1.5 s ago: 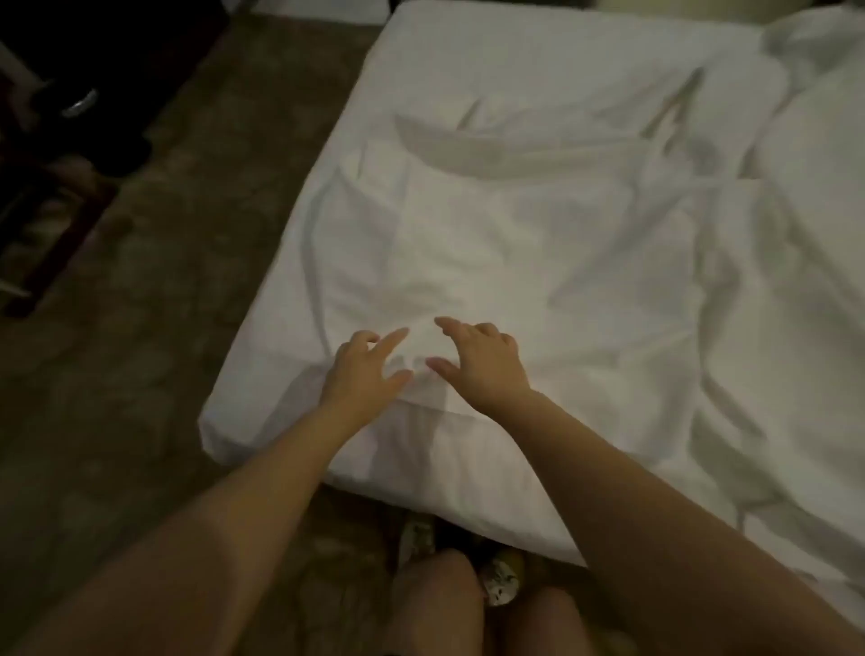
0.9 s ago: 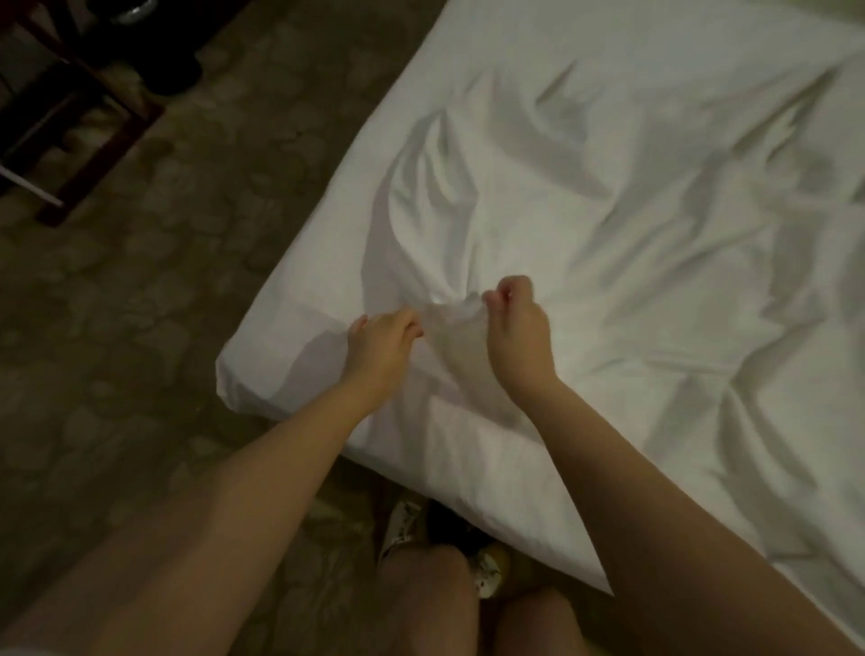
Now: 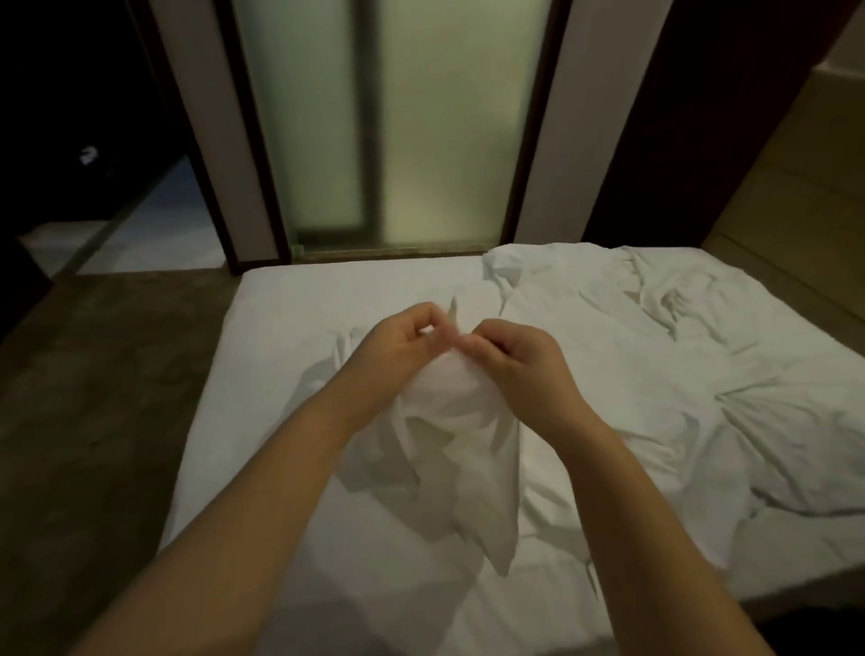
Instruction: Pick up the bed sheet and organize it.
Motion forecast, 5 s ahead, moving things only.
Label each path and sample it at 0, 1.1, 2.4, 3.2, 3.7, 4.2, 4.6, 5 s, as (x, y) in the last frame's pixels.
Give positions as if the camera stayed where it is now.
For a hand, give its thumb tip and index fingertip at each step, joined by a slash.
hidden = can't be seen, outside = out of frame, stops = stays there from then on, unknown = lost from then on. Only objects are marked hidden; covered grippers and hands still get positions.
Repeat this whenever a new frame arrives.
white bed sheet: (581, 399) (512, 398) (520, 407) (552, 449) (605, 474) (562, 479) (528, 459) (514, 428)
left hand: (463, 323)/(458, 342) (353, 329)/(350, 327) (269, 341)/(269, 350) (366, 388)/(377, 379) (415, 466)/(384, 513) (295, 455)/(298, 435) (272, 423)/(268, 415) (311, 432)/(336, 409)
right hand: (452, 337)/(467, 365) (366, 302)/(367, 332) (413, 362)/(426, 384) (367, 470)/(352, 492) (476, 539)/(476, 563) (369, 562)/(383, 568) (330, 501)/(322, 486) (279, 446)/(302, 440)

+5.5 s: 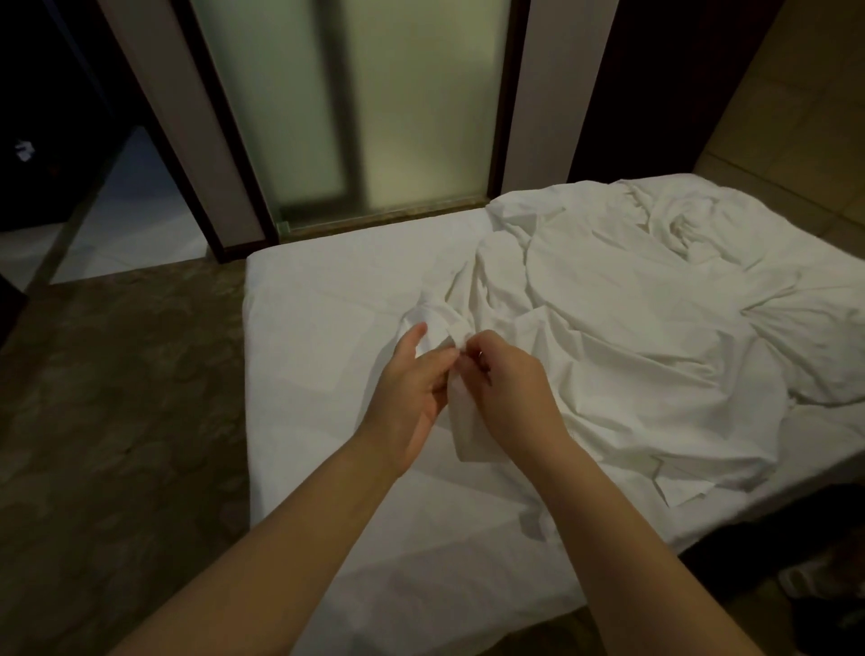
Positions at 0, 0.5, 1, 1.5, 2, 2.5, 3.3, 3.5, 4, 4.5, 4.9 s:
white bed sheet: (615, 345) (614, 337) (668, 328) (774, 303) (780, 300) (736, 290) (718, 308) (714, 293) (859, 275) outside (828, 270)
left hand: (451, 344)/(441, 320) (415, 304)/(422, 317) (536, 313)/(548, 324) (604, 223)/(614, 239) (621, 206)/(629, 217) (637, 288)/(642, 174) (679, 264)/(651, 277) (698, 181)/(684, 202) outside (863, 195)/(862, 199) (832, 106)/(836, 129)
right hand: (461, 351)/(460, 358) (470, 379)/(484, 366) (575, 348)/(590, 369) (633, 327)/(644, 338) (640, 310)/(661, 334) (617, 218)/(608, 242) (673, 264)/(689, 287) (684, 308)/(680, 316) (798, 275)/(799, 291) (860, 190)/outside (746, 225)/(742, 230)

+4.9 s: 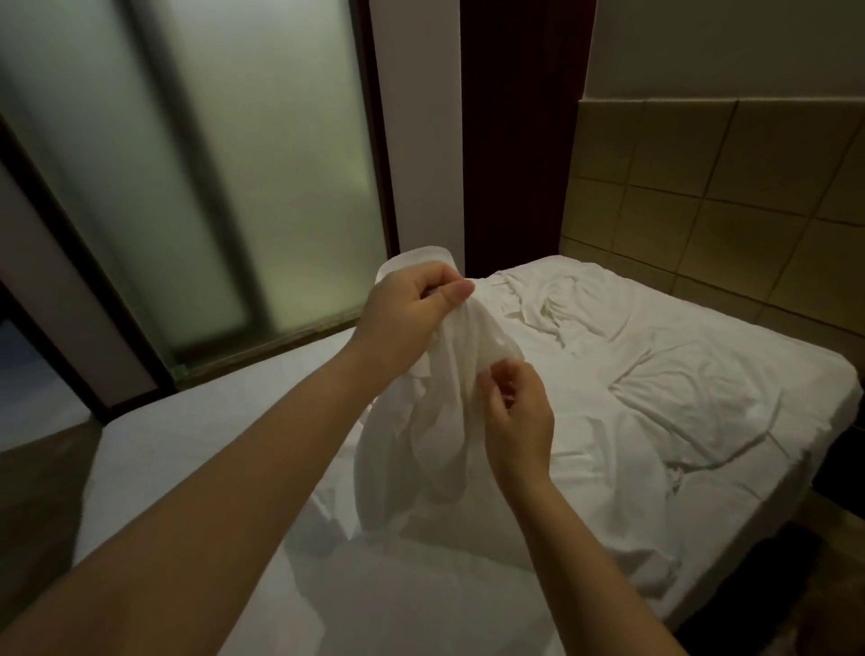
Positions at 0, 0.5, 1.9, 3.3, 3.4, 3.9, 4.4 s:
white bed sheet: (541, 419) (398, 502) (521, 479) (573, 427) (557, 431) (508, 443) (472, 456)
left hand: (470, 276)/(473, 300) (350, 457)/(372, 378) (518, 501)/(517, 479) (510, 387)/(520, 399) (481, 365)/(489, 378) (388, 350)/(392, 359) (391, 350)/(395, 353)
right hand: (481, 369)/(481, 373) (373, 391)/(363, 399) (477, 408)/(481, 442) (536, 460)/(547, 461) (549, 440)/(548, 442) (519, 388)/(510, 388) (479, 399)/(480, 392)

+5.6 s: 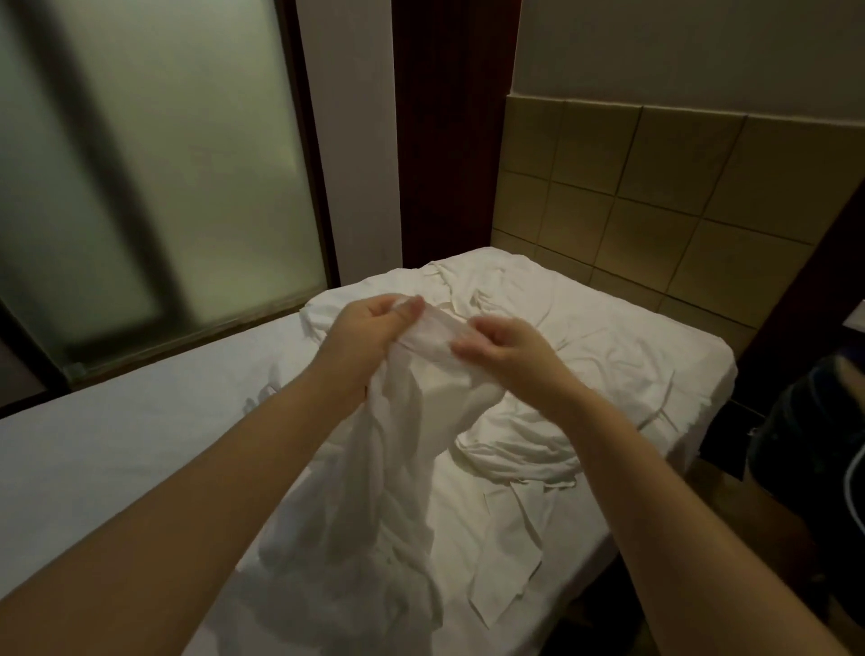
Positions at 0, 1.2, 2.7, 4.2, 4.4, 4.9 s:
white bed sheet: (453, 433) (567, 388) (465, 408) (487, 406) (498, 398) (483, 386)
left hand: (421, 295)/(431, 313) (518, 242)/(538, 261) (484, 278)/(489, 292) (433, 257)/(410, 229) (523, 301)/(523, 278) (424, 198)/(431, 212)
right hand: (442, 340)/(455, 355) (516, 327)/(519, 341) (496, 277)/(501, 274) (525, 314)/(533, 327) (512, 260)/(511, 274) (511, 328)/(531, 333)

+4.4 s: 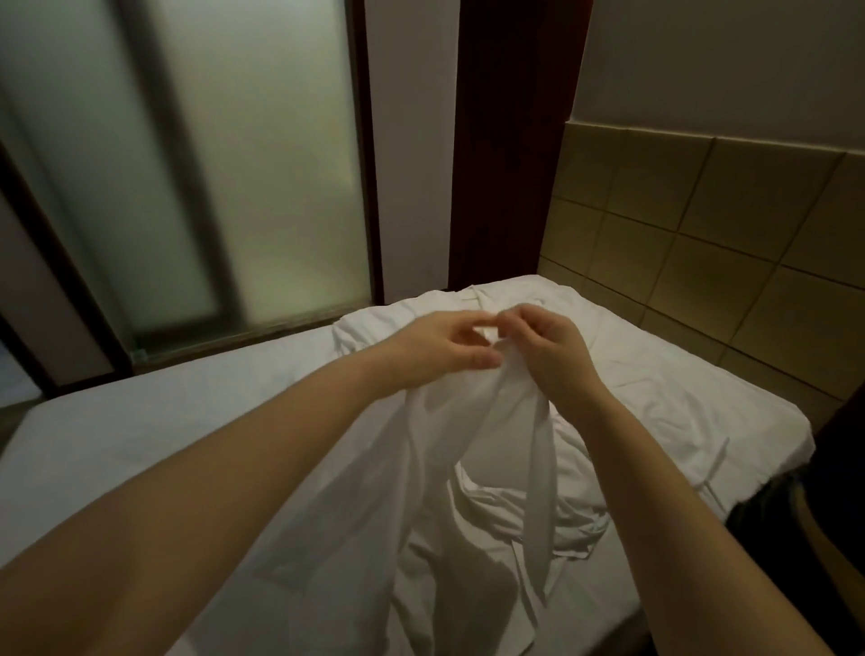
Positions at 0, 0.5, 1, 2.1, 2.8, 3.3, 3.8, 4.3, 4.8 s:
white bed sheet: (459, 467) (451, 448) (438, 418) (395, 451) (360, 494) (409, 510) (456, 501) (489, 492) (478, 497)
left hand: (503, 359)/(510, 330) (403, 236)/(408, 252) (392, 251)/(398, 268) (269, 268)/(271, 287) (379, 442)/(391, 398) (377, 401)/(383, 421) (387, 417)/(397, 440) (379, 384)/(381, 383) (326, 402)/(342, 418)
right hand: (495, 311)/(490, 327) (499, 381)/(521, 391) (413, 328)/(430, 316) (401, 386)/(418, 388) (348, 407)/(358, 420) (490, 454)/(505, 464) (587, 426)/(580, 415) (556, 376)/(553, 365) (395, 439)/(397, 425)

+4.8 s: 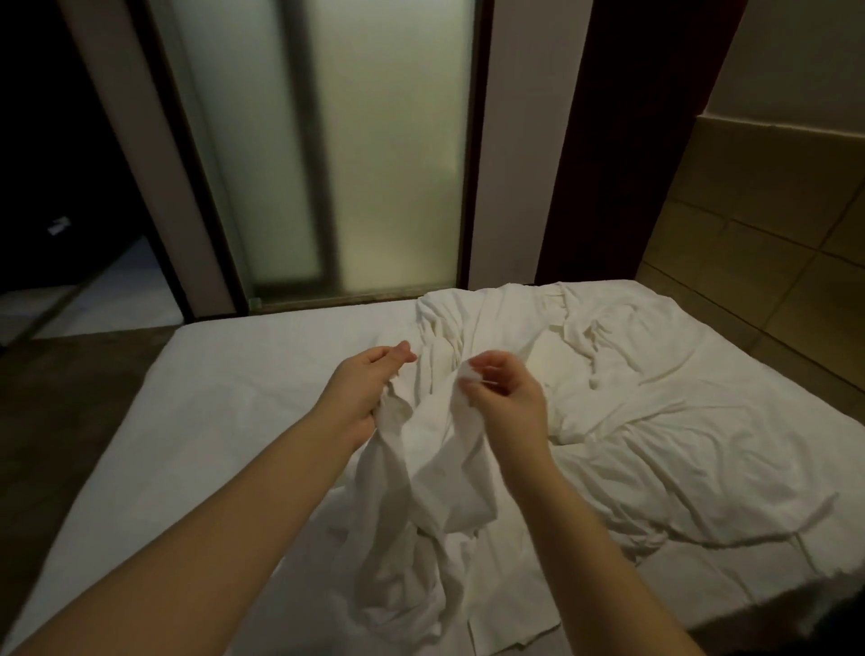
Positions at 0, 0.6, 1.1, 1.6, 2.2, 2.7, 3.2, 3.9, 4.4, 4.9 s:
white bed sheet: (527, 446) (453, 467) (403, 511) (404, 620) (473, 623) (479, 577) (522, 493) (497, 424) (432, 413) (421, 411)
left hand: (409, 340)/(419, 356) (382, 434)/(385, 421) (304, 493)/(304, 510) (271, 580)/(268, 565) (364, 599)/(365, 607) (425, 563)/(414, 563) (461, 381)/(448, 383) (435, 291)/(441, 282) (419, 286)/(416, 276) (410, 268)/(399, 263)
right hand: (461, 381)/(465, 368) (371, 459)/(381, 463) (329, 548)/(327, 565) (319, 613)/outside (355, 637)/outside (425, 575)/(464, 604) (484, 461)/(462, 444) (498, 354)/(479, 342) (420, 329)/(431, 355) (422, 415)/(439, 443)

